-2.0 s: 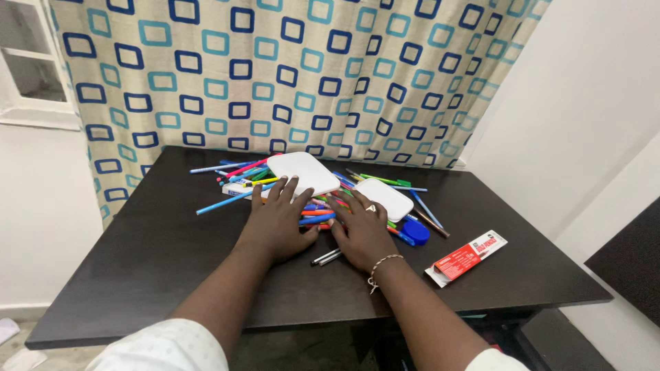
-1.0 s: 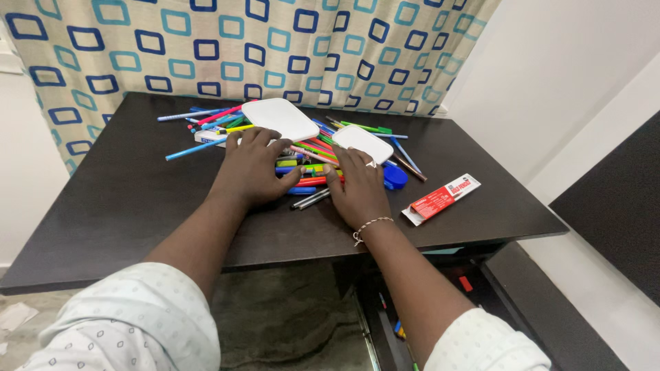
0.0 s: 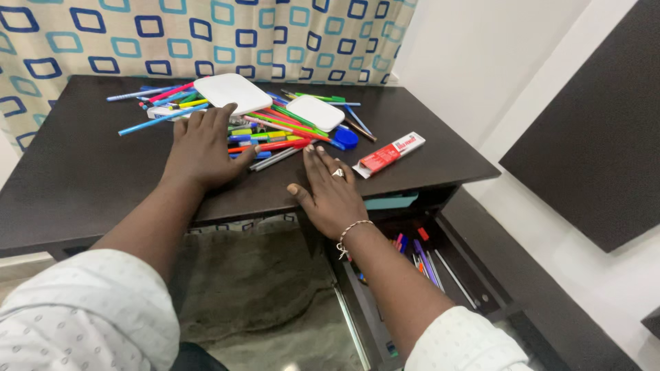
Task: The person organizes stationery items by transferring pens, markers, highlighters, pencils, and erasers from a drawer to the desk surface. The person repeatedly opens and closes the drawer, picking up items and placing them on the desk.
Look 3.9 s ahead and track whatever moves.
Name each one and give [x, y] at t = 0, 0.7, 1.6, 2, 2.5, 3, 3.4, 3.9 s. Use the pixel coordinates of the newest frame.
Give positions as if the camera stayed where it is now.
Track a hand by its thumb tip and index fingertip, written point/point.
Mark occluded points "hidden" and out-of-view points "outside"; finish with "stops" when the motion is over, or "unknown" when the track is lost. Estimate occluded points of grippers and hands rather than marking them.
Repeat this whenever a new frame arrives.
orange pencil: hidden hidden [425, 291] [425, 291] [425, 277] [427, 274] [439, 259] [446, 259]
dark pen with blue tip: hidden hidden [409, 302] [409, 302] hidden hidden hidden [448, 264]
left hand: [254, 152]/[228, 106] [302, 197]/[275, 145] [387, 320]/[394, 289] [388, 315]/[391, 305] [385, 316]/[388, 309] [387, 323]/[390, 307] stops
right hand: [290, 188]/[309, 147] [382, 264]/[394, 227] [409, 317]/[424, 290] [411, 324]/[422, 292] [426, 308]/[429, 295] [436, 293]/[432, 280] [440, 279]/[445, 262] [445, 277]/[453, 264]

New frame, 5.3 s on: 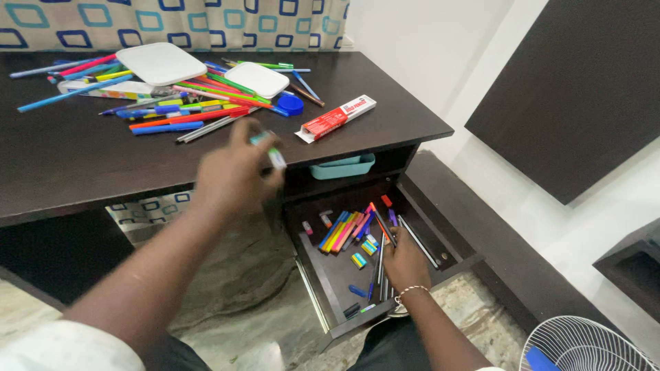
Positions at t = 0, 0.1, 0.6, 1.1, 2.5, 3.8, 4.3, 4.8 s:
orange pencil: [382, 224] [382, 225] [383, 218] [268, 166] [216, 142] [208, 132] [210, 131] [209, 137]
dark pen with blue tip: [386, 227] [386, 228] [391, 220] [292, 172] [217, 119] [221, 118] [227, 124] [226, 123]
green and white eraser: [276, 159] [246, 141] [230, 137] [217, 130] stops
teal and yellow eraser: [258, 139] [223, 123] [217, 131] [217, 129] [204, 119] stops
left hand: [277, 176]/[275, 147] [249, 160]/[246, 131] [230, 148]/[195, 99] [221, 139]/[195, 113] [208, 116]/[187, 115] [205, 139]/[184, 129] [213, 140]/[197, 131] [218, 140]/[204, 134]
right hand: [389, 244]/[395, 232] [388, 242]/[394, 231] [389, 238]/[397, 226] [299, 187]/[296, 169] [240, 133]/[234, 110] [252, 126]/[246, 118] [251, 126]/[246, 125] [249, 127]/[244, 125]

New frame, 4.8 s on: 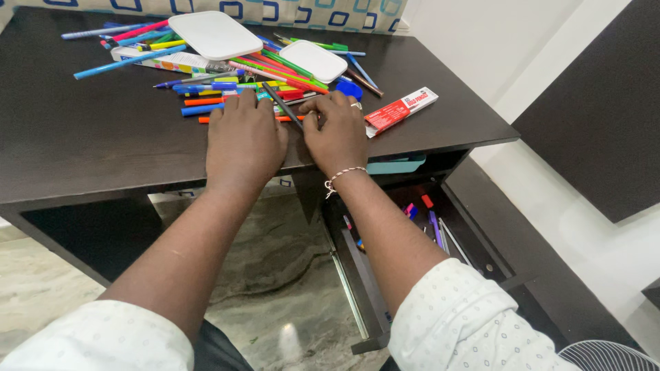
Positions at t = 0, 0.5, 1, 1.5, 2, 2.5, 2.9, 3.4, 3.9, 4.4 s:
bunch of colored markers: [400, 228] [400, 228] [400, 228] [400, 228] [400, 228] [413, 237] [415, 243] [424, 249] [414, 254] [412, 250]
left hand: [277, 126]/[262, 118] [277, 126]/[263, 119] [279, 125]/[266, 122] [287, 146]/[272, 141] [286, 147]/[272, 144] [286, 149]/[271, 145] [343, 206]/[333, 174] [382, 267]/[380, 257] [372, 269]/[368, 266] [374, 266]/[370, 260]
right hand: [311, 114]/[305, 112] [314, 122]/[310, 108] [303, 181]/[318, 131] [342, 233]/[350, 203] [364, 267]/[355, 248] [368, 274]/[380, 252] [373, 270]/[381, 260] [383, 270]/[385, 256] [390, 268]/[397, 257] [381, 260]/[389, 242]

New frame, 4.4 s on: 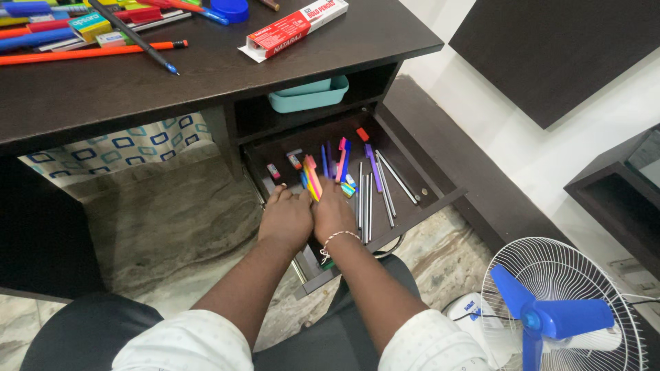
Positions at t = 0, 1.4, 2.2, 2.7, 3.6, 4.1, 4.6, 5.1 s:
bunch of colored markers: [311, 180] [279, 194] [138, 145] outside outside outside outside outside
left hand: [307, 208]/[304, 202] [274, 165]/[274, 180] [110, 93]/[120, 76] outside outside outside outside outside
right hand: [316, 200]/[322, 180] [294, 182]/[297, 178] [180, 161]/[180, 144] outside outside outside outside outside

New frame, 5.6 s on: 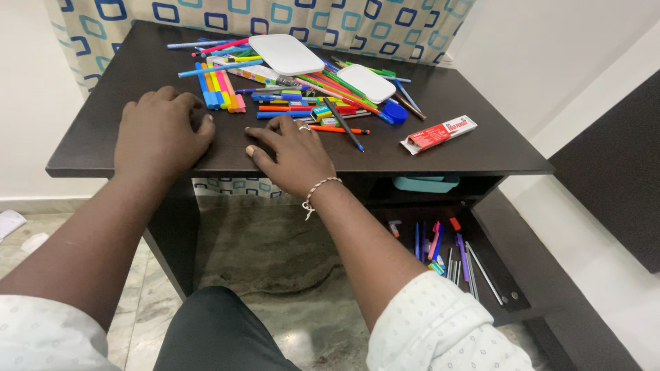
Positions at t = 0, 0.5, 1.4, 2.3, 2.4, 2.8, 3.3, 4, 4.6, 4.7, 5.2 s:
left hand: [208, 121]/[196, 109] [200, 124]/[192, 125] [251, 159]/[232, 144] [409, 311]/[402, 281] [405, 317]/[399, 294] [407, 326]/[397, 299] [409, 326]/[397, 301] [412, 319]/[398, 297] [412, 324]/[401, 311] [414, 324]/[401, 312] [420, 328]/[402, 317]
right hand: [248, 150]/[249, 131] [255, 164]/[256, 137] [303, 214]/[284, 168] [426, 318]/[443, 275] [421, 320]/[443, 279] [409, 328]/[441, 293] [415, 312]/[432, 296] [418, 320]/[420, 321] [417, 316]/[419, 307] [420, 318]/[417, 312] [418, 318]/[412, 311]

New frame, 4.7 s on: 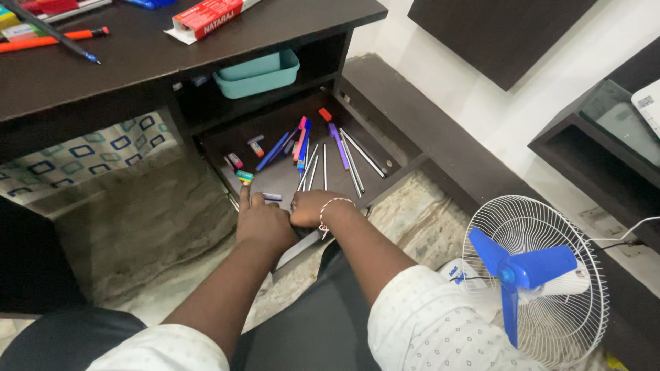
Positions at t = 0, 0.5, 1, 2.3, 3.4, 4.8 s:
teal and yellow eraser: [244, 177] [244, 177] [244, 177] [277, 170] [25, 29] outside
blue pen cap: hidden hidden hidden [239, 183] outside hidden
black pen cap: hidden hidden hidden [229, 172] hidden outside
left hand: [291, 226]/[280, 220] [296, 228]/[280, 225] [298, 230]/[288, 222] [218, 148]/[240, 167] outside outside
right hand: [298, 217]/[300, 212] [296, 219]/[295, 213] [291, 221]/[292, 213] [277, 180]/[276, 158] [30, 52]/outside outside

